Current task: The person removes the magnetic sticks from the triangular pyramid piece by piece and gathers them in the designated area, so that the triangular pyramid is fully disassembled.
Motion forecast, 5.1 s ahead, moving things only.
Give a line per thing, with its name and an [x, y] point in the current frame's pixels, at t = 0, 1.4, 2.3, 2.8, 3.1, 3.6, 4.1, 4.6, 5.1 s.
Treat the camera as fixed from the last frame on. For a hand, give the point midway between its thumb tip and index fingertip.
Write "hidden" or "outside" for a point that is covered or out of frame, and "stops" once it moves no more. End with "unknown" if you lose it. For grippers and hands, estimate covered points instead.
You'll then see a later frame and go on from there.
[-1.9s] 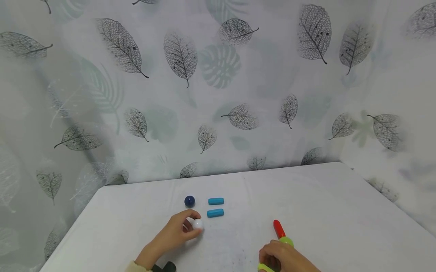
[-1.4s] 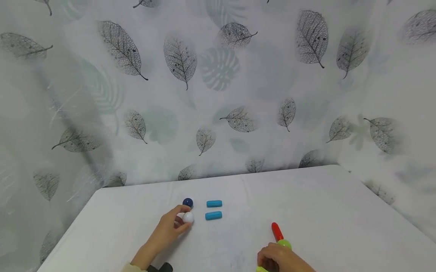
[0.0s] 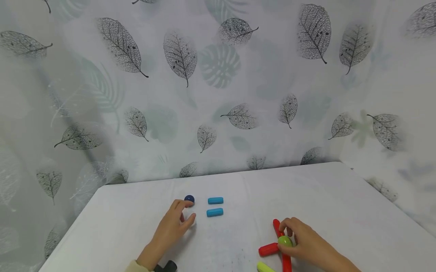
green magnetic ball: [285, 243] [271, 245] [261, 253] [252, 256] stops
red magnetic stick: [278, 227] [258, 232] [245, 247] [235, 256] [234, 255] [234, 252] [225, 243] [219, 228] [216, 225]
red magnetic stick: [268, 249] [259, 260] hidden hidden hidden [253, 268] stops
red magnetic stick: [287, 262] [280, 266] [273, 259] [267, 259] stops
left hand: [196, 211] [193, 209] [232, 242] [244, 258] [243, 257] [243, 252] [234, 244] [223, 228] [219, 227]
right hand: [280, 241] [267, 247] [260, 256] [250, 261] [247, 257] stops

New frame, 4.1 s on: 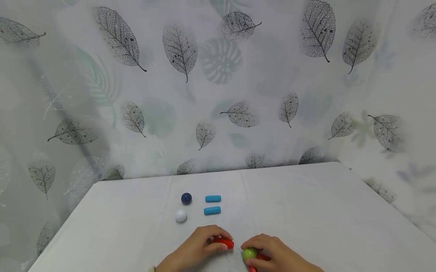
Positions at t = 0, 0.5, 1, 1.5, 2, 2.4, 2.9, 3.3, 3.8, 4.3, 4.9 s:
green magnetic ball: [249, 255] [250, 256] [250, 256] [251, 258] [251, 258] [246, 260] stops
red magnetic stick: [223, 243] [217, 228] [214, 224] stops
red magnetic stick: [251, 269] [252, 269] [253, 269] [253, 269] [253, 269] [253, 270] [254, 270] [257, 269] [259, 269] [263, 269] hidden
red magnetic stick: [262, 257] [263, 258] [264, 259] [267, 262] [268, 262] [264, 257] [261, 254] [258, 249] [256, 246] [257, 246] [257, 255]
yellow-green magnetic stick: hidden hidden hidden hidden hidden hidden hidden [274, 251] hidden hidden [281, 271]
left hand: [232, 244] [221, 228] [216, 227] [216, 226] [225, 226] [239, 242] [251, 262] stops
right hand: [246, 256] [246, 256] [245, 257] [251, 256] [261, 266] [256, 263] [255, 260] [255, 256] [254, 271] outside [258, 255]

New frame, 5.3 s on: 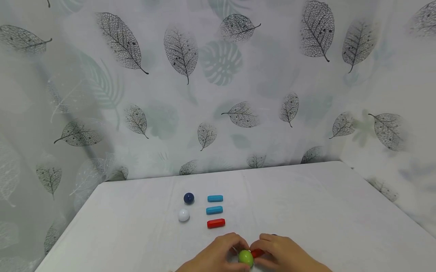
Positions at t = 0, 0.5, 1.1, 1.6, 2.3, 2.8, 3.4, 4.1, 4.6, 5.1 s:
green magnetic ball: [245, 258] [245, 258] [228, 251] [203, 239] [184, 231] [181, 230] stops
red magnetic stick: hidden hidden hidden hidden [264, 260] [263, 260] [251, 253] [227, 252] [216, 245] [213, 241]
red magnetic stick: [258, 252] [257, 253] [260, 250] [259, 251] [263, 246] stops
left hand: [252, 258] [252, 258] [233, 252] [209, 241] [189, 232] [186, 230] [182, 229] [185, 230] [185, 229] [185, 226]
right hand: [253, 258] [254, 257] [253, 256] [256, 251] [260, 265] [253, 262] [238, 255] [219, 258] [213, 249] [213, 244]

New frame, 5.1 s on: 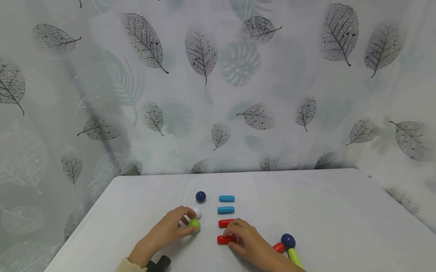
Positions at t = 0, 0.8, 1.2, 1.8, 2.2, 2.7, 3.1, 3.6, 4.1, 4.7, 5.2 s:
red magnetic stick: [279, 248] [279, 248] [273, 250] [262, 257] [253, 262] [243, 265] [239, 269] [238, 269] [232, 258] stops
dark blue magnetic ball: [287, 241] [287, 241] [288, 242] [278, 251] [271, 257] [262, 263] [258, 268] [259, 268] [260, 264] [260, 263] [258, 261]
yellow-green magnetic stick: [295, 258] [295, 258] [293, 264] [281, 268] [270, 271] hidden hidden hidden outside outside [245, 268]
left hand: [199, 224] [202, 222] [202, 222] [213, 230] [222, 240] [239, 260] [245, 271] outside [240, 263] [235, 262] [246, 263]
right hand: [226, 243] [276, 240] [282, 245] [272, 255] [264, 261] [255, 263] [253, 269] [253, 270] [254, 263] stops

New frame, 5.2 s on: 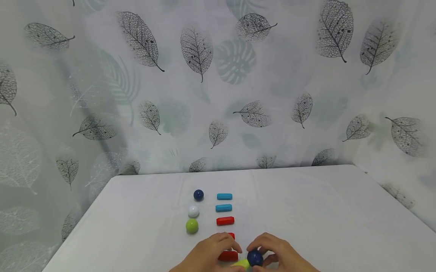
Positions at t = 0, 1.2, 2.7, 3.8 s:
dark blue magnetic ball: [255, 258] [254, 268] [247, 267] [209, 256]
left hand: [244, 260] outside [250, 271] [216, 259]
right hand: [252, 258] outside [246, 262] [256, 269]

